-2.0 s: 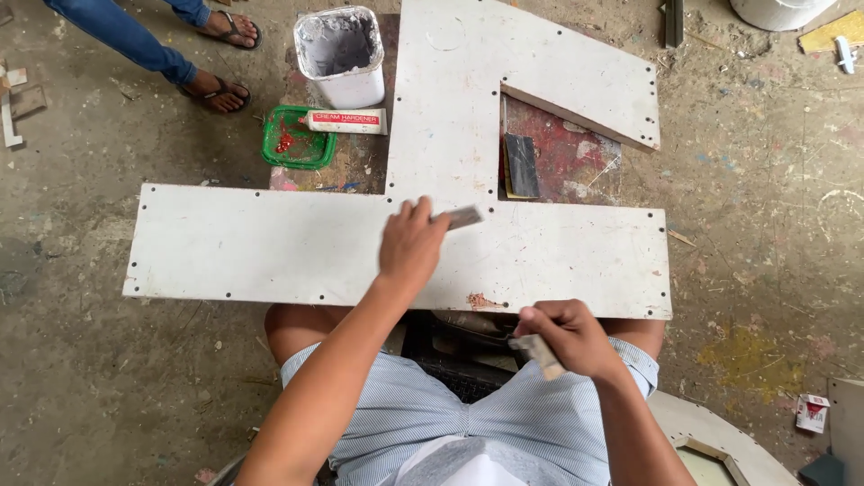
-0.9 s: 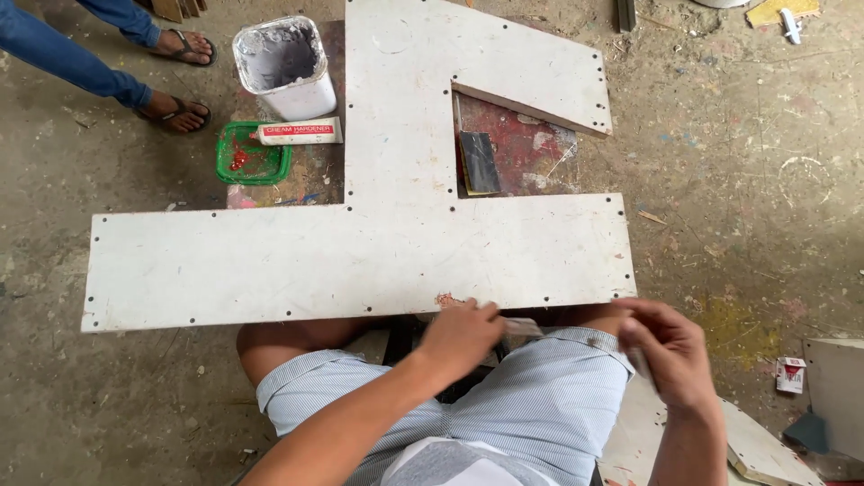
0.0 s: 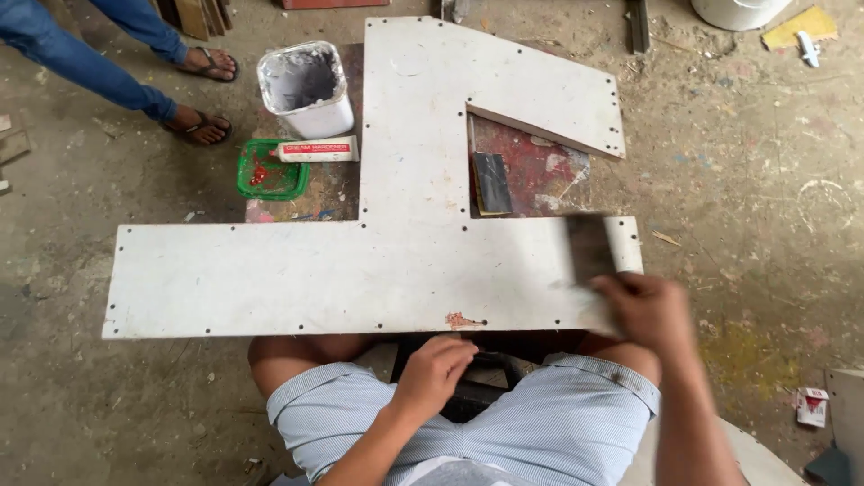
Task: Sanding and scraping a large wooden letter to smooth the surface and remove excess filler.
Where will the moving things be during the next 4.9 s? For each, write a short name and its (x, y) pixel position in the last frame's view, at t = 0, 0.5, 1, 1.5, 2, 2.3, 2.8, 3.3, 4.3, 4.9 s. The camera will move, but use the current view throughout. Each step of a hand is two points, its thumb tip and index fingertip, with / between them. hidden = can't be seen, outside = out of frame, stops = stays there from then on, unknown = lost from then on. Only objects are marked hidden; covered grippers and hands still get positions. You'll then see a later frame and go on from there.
wide rectangular metal scraper: (591, 257) (773, 287) (666, 290) (452, 308) (583, 253) (533, 259) (564, 250) (490, 258) (562, 275) (539, 282)
long narrow metal scraper blade: (634, 344) (743, 332) (674, 363) (488, 394) (504, 357) (514, 335) (461, 315) (475, 375) (459, 255) (460, 254)
left hand: (470, 357)/(478, 345) (414, 280)/(411, 258) (474, 278)/(479, 268) (425, 285)/(429, 273) (465, 363)/(451, 377) (502, 424)/(498, 347) (442, 324)/(428, 315) (468, 367)/(463, 365) (465, 261)/(455, 242) (470, 265)/(440, 249)
right hand: (602, 283)/(609, 292) (750, 312)/(762, 323) (668, 324)/(676, 356) (462, 351)/(466, 360) (575, 268)/(569, 290) (525, 273)/(528, 313) (547, 261)/(530, 283) (489, 271)/(489, 264) (562, 293)/(580, 262) (536, 293)/(527, 291)

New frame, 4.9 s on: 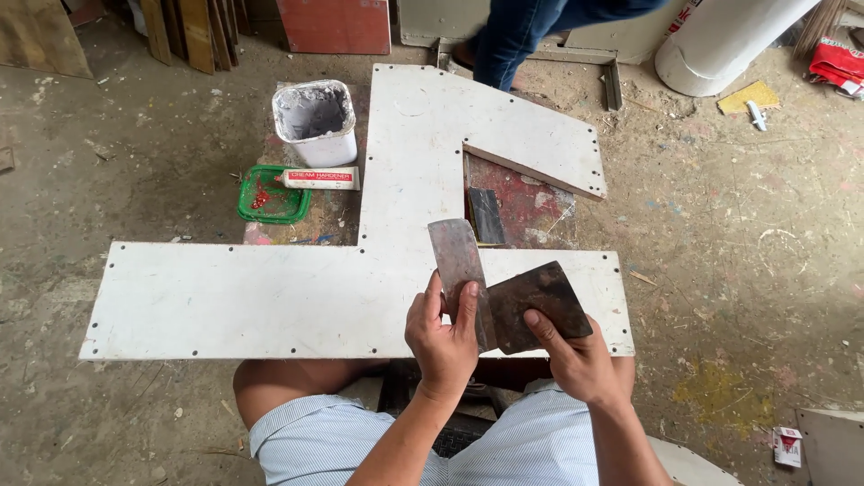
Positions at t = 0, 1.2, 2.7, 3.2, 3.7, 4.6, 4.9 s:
wide rectangular metal scraper: (536, 308) (563, 318) (608, 318) (612, 301) (592, 318) (583, 343) (564, 335)
long narrow metal scraper blade: (462, 279) (478, 279) (481, 293) (465, 305) (487, 307) (473, 284) (499, 288)
left hand: (472, 290)/(442, 275) (486, 285)/(468, 265) (481, 292)/(478, 283) (460, 290)/(453, 294) (481, 288)/(477, 295) (475, 288)/(458, 285) (523, 315)/(499, 286)
right hand: (533, 318)/(524, 316) (563, 328)/(574, 346) (642, 330)/(594, 300) (587, 332)/(572, 350) (566, 338)/(562, 324) (586, 345)/(577, 346) (565, 329)/(580, 322)

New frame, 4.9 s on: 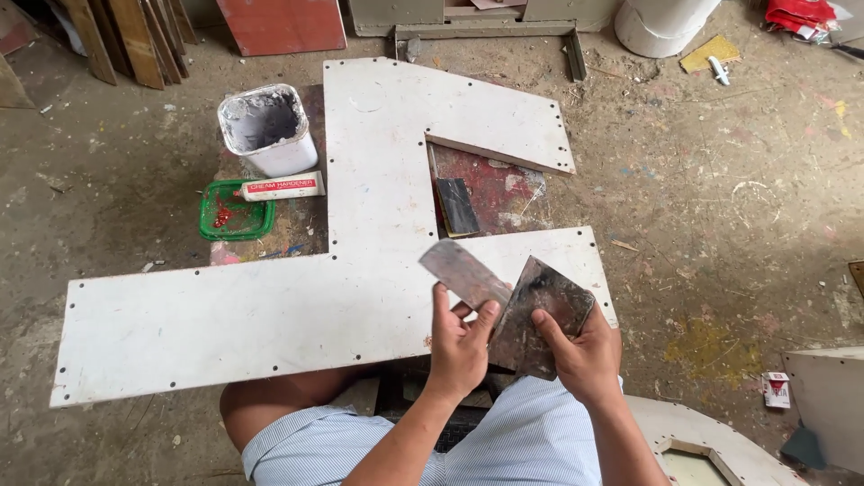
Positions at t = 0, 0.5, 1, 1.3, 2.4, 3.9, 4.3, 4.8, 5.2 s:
wide rectangular metal scraper: (540, 319) (552, 314) (565, 276) (495, 335) (478, 424) (485, 356) (483, 352) (484, 350) (475, 344)
long narrow metal scraper blade: (468, 281) (513, 305) (480, 334) (460, 372) (419, 343) (444, 275) stops
red and white cream hardener tube: (281, 186) (281, 186) (281, 186) (281, 186) (281, 186) (281, 186) (289, 193) (308, 205) (308, 205)
left hand: (494, 305)/(469, 278) (517, 320)/(518, 295) (495, 307)/(525, 312) (501, 303)/(532, 306) (410, 339)/(415, 346) (269, 205)/(250, 177) (291, 216)/(265, 206) (276, 195)/(252, 183) (275, 168)/(230, 122)
right hand: (540, 312)/(555, 303) (548, 303)/(563, 296) (570, 271)/(577, 263) (498, 332)/(500, 313) (434, 362)/(433, 374) (447, 311)/(463, 328) (448, 311)/(476, 322) stops

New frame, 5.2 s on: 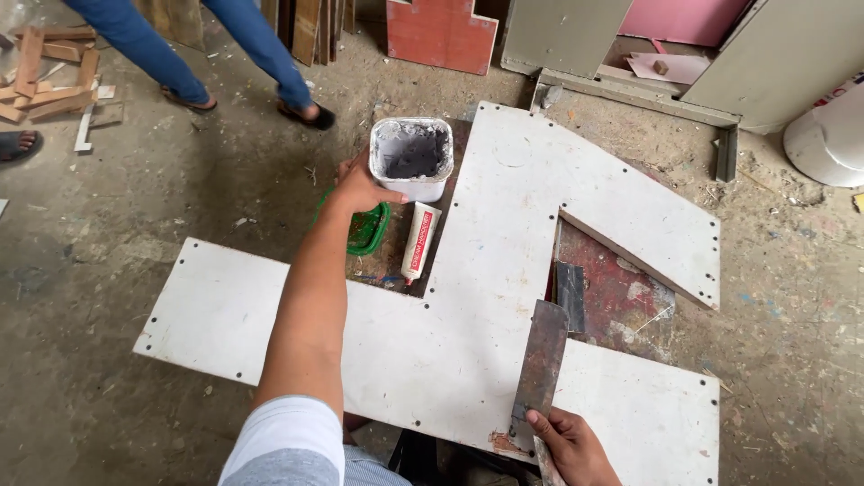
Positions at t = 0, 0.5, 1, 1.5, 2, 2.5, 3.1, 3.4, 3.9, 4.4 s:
wide rectangular metal scraper: (547, 466) (548, 468) outside (554, 484) (547, 454) (545, 448) (544, 451) (545, 451) (543, 446) (521, 403)
long narrow metal scraper blade: (540, 373) (537, 374) (536, 372) (531, 315) (407, 138) hidden hidden hidden hidden hidden
green plastic lid: (355, 223) (355, 223) (373, 237) stops
left hand: (405, 200)/(380, 142) (353, 209)/(340, 163) (365, 233)/(362, 207) (531, 343)/(533, 342) (357, 148)/(364, 161) (381, 147)/(392, 163) (390, 146)/(398, 150) (389, 144)/(394, 156) (396, 148)/(397, 150) (399, 147)/(397, 152)
right hand: (529, 410)/(558, 437) (529, 413)/(537, 441) (527, 412)/(558, 439) (530, 416)/(547, 444) (532, 406)/(527, 426) (534, 407)/(529, 426) (532, 410)/(527, 430) (532, 410)/(527, 429) (531, 411)/(524, 428) (496, 345)/(489, 322)

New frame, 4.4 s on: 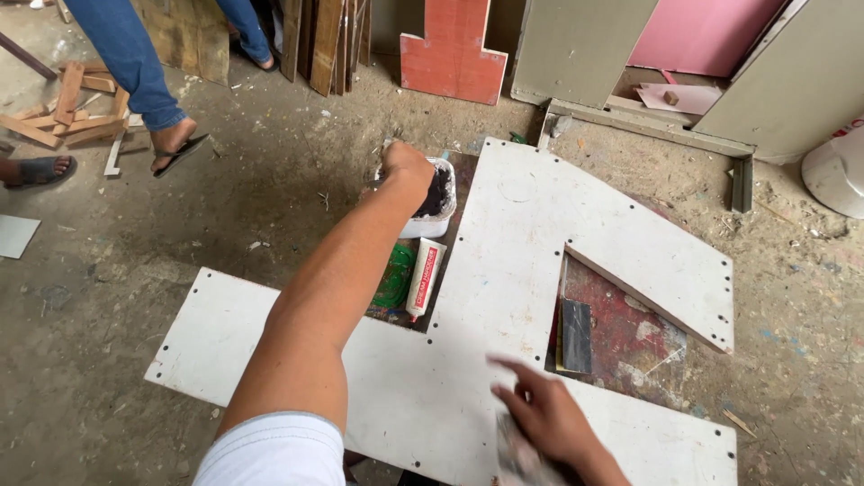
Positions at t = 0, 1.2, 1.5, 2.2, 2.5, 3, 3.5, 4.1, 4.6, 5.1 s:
wide rectangular metal scraper: (521, 452) (457, 310) (455, 310) (600, 449) outside outside outside outside outside (507, 284)
long narrow metal scraper blade: hidden hidden (400, 178) (455, 375) (489, 472) outside outside (439, 476) (446, 446) (400, 388)
left hand: (405, 185)/(403, 190) (407, 187)/(412, 183) (383, 176)/(383, 166) (453, 396)/(457, 391) (458, 475)/(470, 469) outside outside (427, 473)/(451, 483) (440, 466)/(450, 442) (398, 385)/(408, 377)
right hand: (496, 389)/(489, 364) (450, 259)/(444, 216) (453, 259)/(447, 212) (611, 442)/(604, 433) outside/(586, 480) outside outside outside outside (512, 295)/(498, 267)

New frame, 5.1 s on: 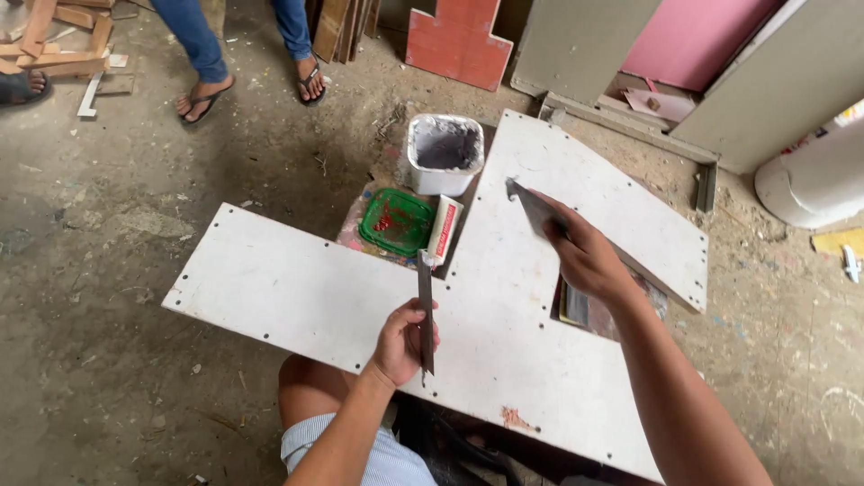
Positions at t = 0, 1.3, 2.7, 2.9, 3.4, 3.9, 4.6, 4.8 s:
wide rectangular metal scraper: (543, 216) (487, 128) (523, 119) (504, 106) (509, 104) (471, 114) (470, 152) (464, 160)
long narrow metal scraper blade: (425, 316) (414, 188) (429, 207) (431, 212) (412, 192) (413, 183) (401, 273) (405, 283)
left hand: (424, 313)/(432, 308) (415, 188)/(419, 180) (425, 198)/(428, 204) (426, 206)/(430, 210) (411, 188)/(412, 185) (413, 178)/(413, 178) (398, 263)/(403, 270) (402, 277)/(407, 283)
right hand: (548, 224)/(534, 202) (494, 152)/(467, 142) (528, 142)/(505, 131) (509, 133)/(486, 124) (509, 129)/(492, 129) (483, 140)/(464, 142) (471, 133)/(482, 102) (471, 146)/(480, 126)

